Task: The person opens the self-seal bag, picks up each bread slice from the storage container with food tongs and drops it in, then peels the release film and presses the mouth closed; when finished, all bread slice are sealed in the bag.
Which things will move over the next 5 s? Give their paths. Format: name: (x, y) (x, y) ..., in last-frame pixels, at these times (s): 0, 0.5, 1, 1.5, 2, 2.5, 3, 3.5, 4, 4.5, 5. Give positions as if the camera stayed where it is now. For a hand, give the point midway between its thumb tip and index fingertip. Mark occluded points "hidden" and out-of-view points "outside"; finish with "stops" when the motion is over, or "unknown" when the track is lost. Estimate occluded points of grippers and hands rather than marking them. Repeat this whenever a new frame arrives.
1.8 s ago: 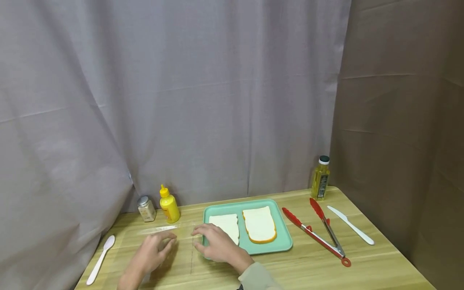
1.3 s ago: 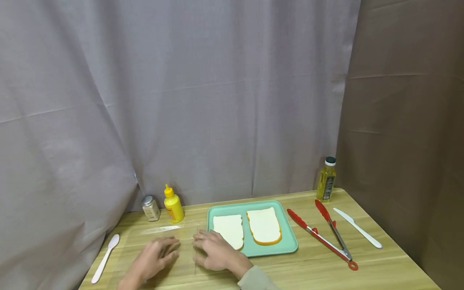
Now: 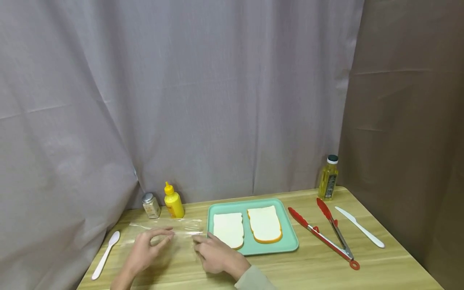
red-tipped metal tongs: (328, 235) (328, 235) (328, 235) (328, 235) (328, 235) (328, 235) (327, 235) (327, 234) (321, 225) (300, 234) (289, 245)
right hand: (206, 250) (208, 250) (205, 244) (225, 224) (271, 210) (317, 212) (332, 226) (330, 231) (323, 219) (304, 227) (292, 240)

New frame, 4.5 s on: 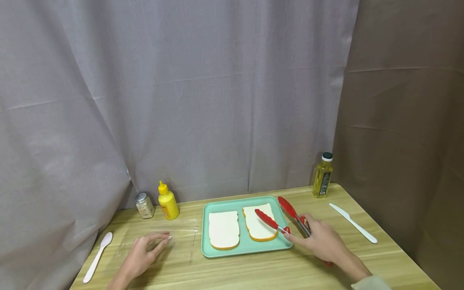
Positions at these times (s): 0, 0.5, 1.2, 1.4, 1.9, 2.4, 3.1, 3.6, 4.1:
red-tipped metal tongs: (296, 232) (284, 243) (283, 249) (287, 245) (284, 240) (283, 236) (292, 229) (293, 231) (284, 234)
white bread slice: (260, 222) (260, 222) (260, 222) (261, 220) (262, 216) (261, 215) (262, 211) (260, 215) (258, 215)
right hand: (299, 225) (288, 237) (287, 244) (290, 240) (288, 237) (287, 234) (294, 225) (293, 226) (286, 227)

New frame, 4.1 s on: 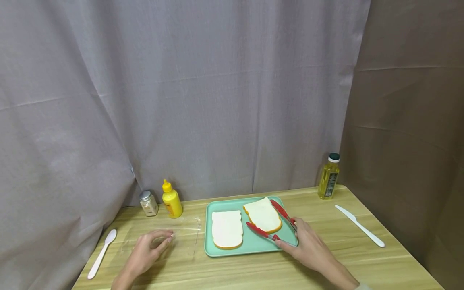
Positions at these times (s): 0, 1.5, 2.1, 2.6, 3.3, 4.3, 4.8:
red-tipped metal tongs: (289, 235) (293, 230) (295, 224) (276, 229) (253, 237) (237, 239) (228, 238)
white bread slice: (262, 215) (265, 212) (262, 207) (239, 215) (214, 232) (200, 237) (192, 238)
right hand: (291, 229) (296, 225) (298, 227) (278, 225) (254, 234) (240, 236) (231, 236)

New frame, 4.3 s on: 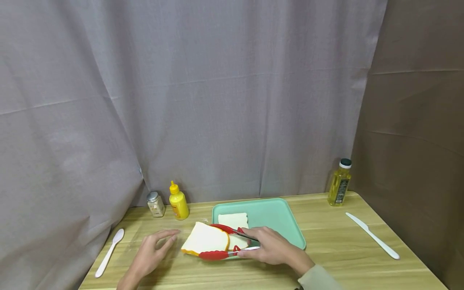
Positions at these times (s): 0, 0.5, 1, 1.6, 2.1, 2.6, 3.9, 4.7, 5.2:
red-tipped metal tongs: (244, 244) (234, 243) (229, 239) (219, 241) (211, 243) (203, 241) (227, 240) (267, 240) (271, 240)
white bread slice: (206, 240) (198, 241) (193, 237) (185, 238) (180, 241) (173, 237) (175, 243) stops
right hand: (246, 241) (237, 240) (232, 240) (221, 240) (214, 239) (207, 237) (230, 239) (270, 236) (274, 236)

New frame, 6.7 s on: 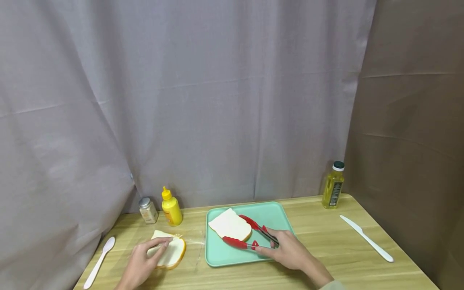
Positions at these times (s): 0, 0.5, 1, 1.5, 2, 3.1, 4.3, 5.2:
red-tipped metal tongs: (264, 241) (265, 239) (259, 243) (253, 250) (248, 255) (233, 252) (218, 252) (214, 252)
white bread slice: (230, 226) (229, 225) (220, 231) (210, 244) (204, 249) (191, 251) (182, 248) (179, 247)
right hand: (266, 236) (268, 235) (263, 238) (255, 246) (251, 254) (236, 252) (220, 251) (216, 251)

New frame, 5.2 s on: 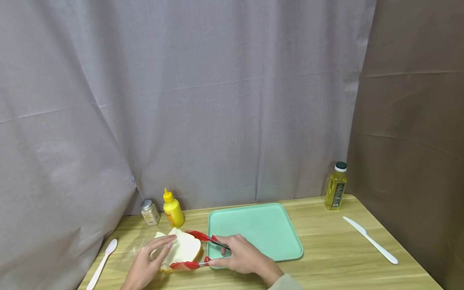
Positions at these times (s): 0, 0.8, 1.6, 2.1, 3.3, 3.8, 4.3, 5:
red-tipped metal tongs: (215, 254) (208, 257) (201, 254) (200, 255) (201, 253) (204, 252) (216, 251) (232, 251)
white bread slice: (181, 249) (173, 252) (167, 246) (168, 249) (170, 248) (170, 249) stops
right hand: (218, 253) (209, 254) (203, 250) (202, 254) (204, 253) (208, 249) (219, 249) (235, 251)

